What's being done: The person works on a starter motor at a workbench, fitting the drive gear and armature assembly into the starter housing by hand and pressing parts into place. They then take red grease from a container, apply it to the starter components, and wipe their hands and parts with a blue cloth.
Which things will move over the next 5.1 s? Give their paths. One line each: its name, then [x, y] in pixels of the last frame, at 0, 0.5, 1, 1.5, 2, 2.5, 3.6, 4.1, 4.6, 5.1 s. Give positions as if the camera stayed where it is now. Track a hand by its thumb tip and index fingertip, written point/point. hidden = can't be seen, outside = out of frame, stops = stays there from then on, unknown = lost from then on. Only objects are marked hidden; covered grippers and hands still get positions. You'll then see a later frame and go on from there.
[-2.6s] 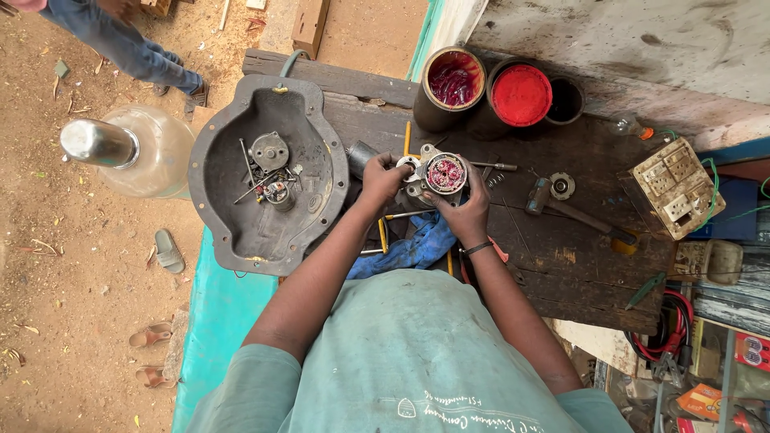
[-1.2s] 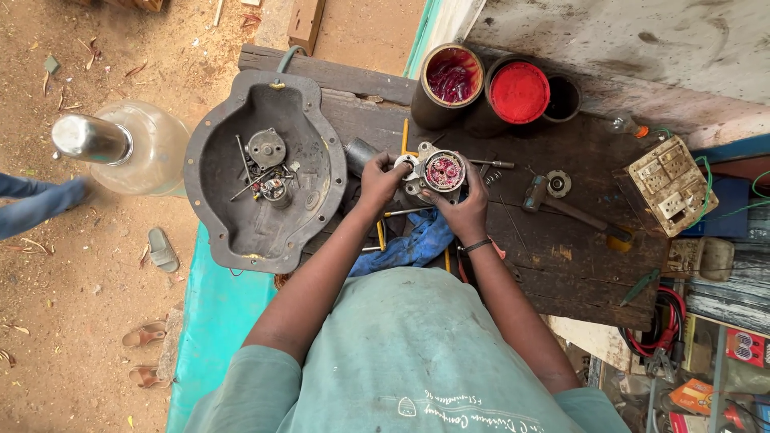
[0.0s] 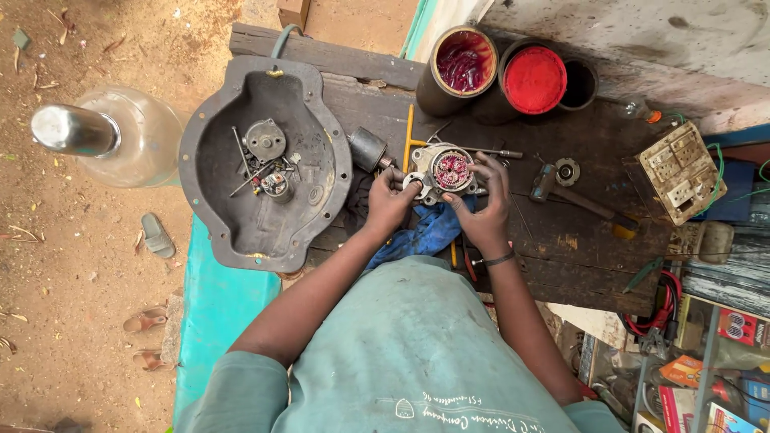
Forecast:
blue cloth: [423, 233] [423, 233] [423, 233] [423, 233] [423, 233] [423, 233] [423, 233] [423, 233] [427, 235] [444, 230]
right hand: [443, 195]/[472, 162] [442, 198]/[453, 173] [442, 203]/[457, 179] [441, 202]/[461, 183] [444, 199]/[458, 183] [441, 204]/[458, 182] [442, 207]/[460, 190] [447, 208]/[466, 175] [440, 239]/[459, 215] [494, 221]/[479, 211]

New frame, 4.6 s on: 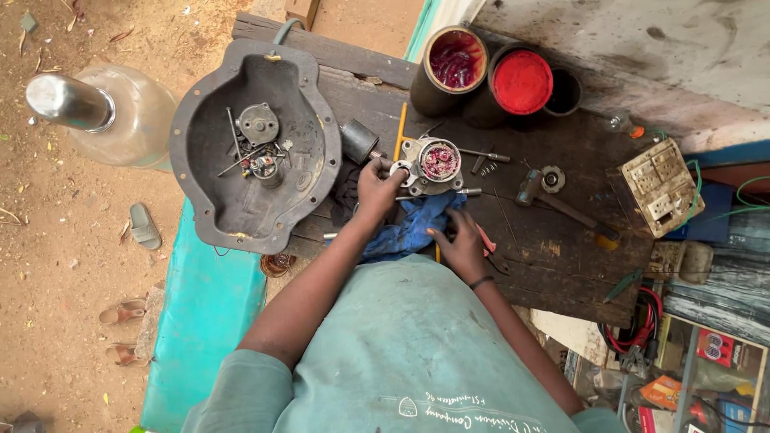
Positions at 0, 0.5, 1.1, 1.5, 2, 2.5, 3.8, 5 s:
blue cloth: [416, 226] [433, 224] [422, 229] [421, 229] [430, 230] [404, 222] [395, 219] [397, 221]
left hand: [404, 170]/[399, 169] [406, 172]/[400, 170] [409, 170]/[402, 168] [408, 171]/[402, 170] [408, 171]/[403, 172] [407, 207]/[408, 217] [306, 145]/[308, 144] [291, 184]/[294, 181]
right hand: [428, 231]/[448, 209] [482, 218]/[469, 208] [459, 220]/[451, 220] [456, 219]/[451, 220] [460, 217]/[450, 213] [414, 235]/[411, 224] [397, 232]/[408, 227] [402, 237]/[410, 230]

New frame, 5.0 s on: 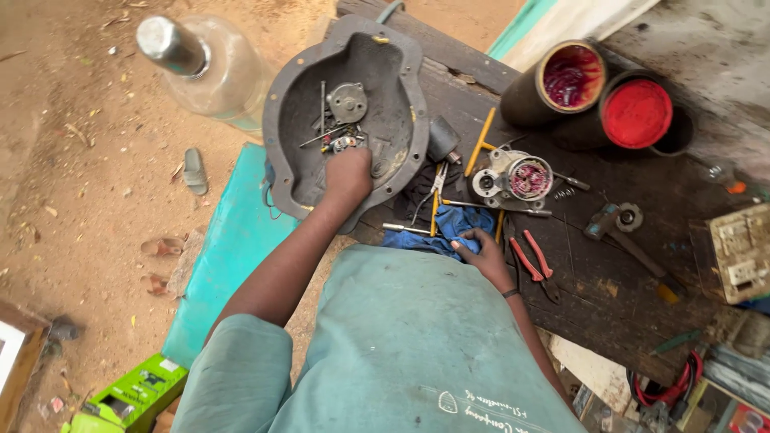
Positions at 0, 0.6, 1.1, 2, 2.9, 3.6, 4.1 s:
blue cloth: [455, 230] [454, 232] [452, 230] [441, 218] [426, 222] [416, 220] [413, 232]
dark cylindrical motor casing: [442, 138] [442, 138] [442, 138] [442, 138] [442, 138] [438, 141] [439, 194]
left hand: [360, 169]/[363, 167] [403, 238]/[405, 225] [392, 198]/[392, 181] [443, 213]/[445, 218] [412, 217]/[407, 205] [406, 227]/[391, 195] [407, 236]/[403, 215]
right hand: [453, 245]/[461, 240] [456, 245]/[463, 241] [459, 250]/[465, 245] [445, 246]/[447, 225] [447, 242]/[446, 216] [423, 145]/[452, 121] [421, 202]/[457, 175]

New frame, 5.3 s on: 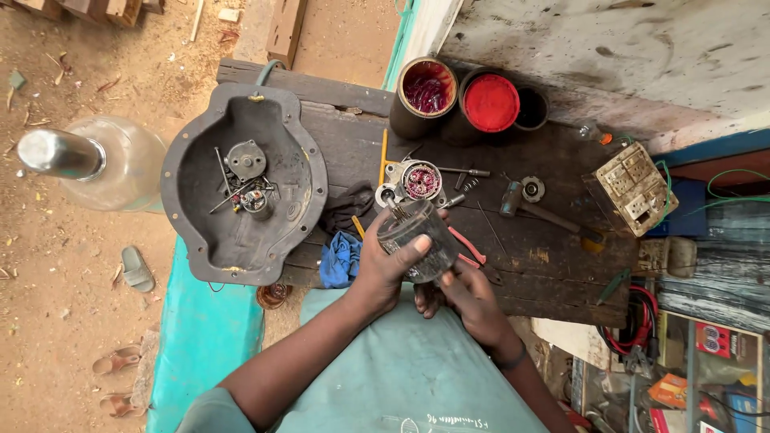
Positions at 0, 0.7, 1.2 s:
dark cylindrical motor casing: [417, 242] [365, 202] [384, 219]
starter armature: [436, 267] [433, 253] [485, 263]
left hand: [427, 241]/[426, 209] [356, 191]/[366, 181] [355, 189]/[391, 193]
right hand: [446, 272]/[424, 270] [467, 274]/[449, 286] [529, 277]/[507, 304]

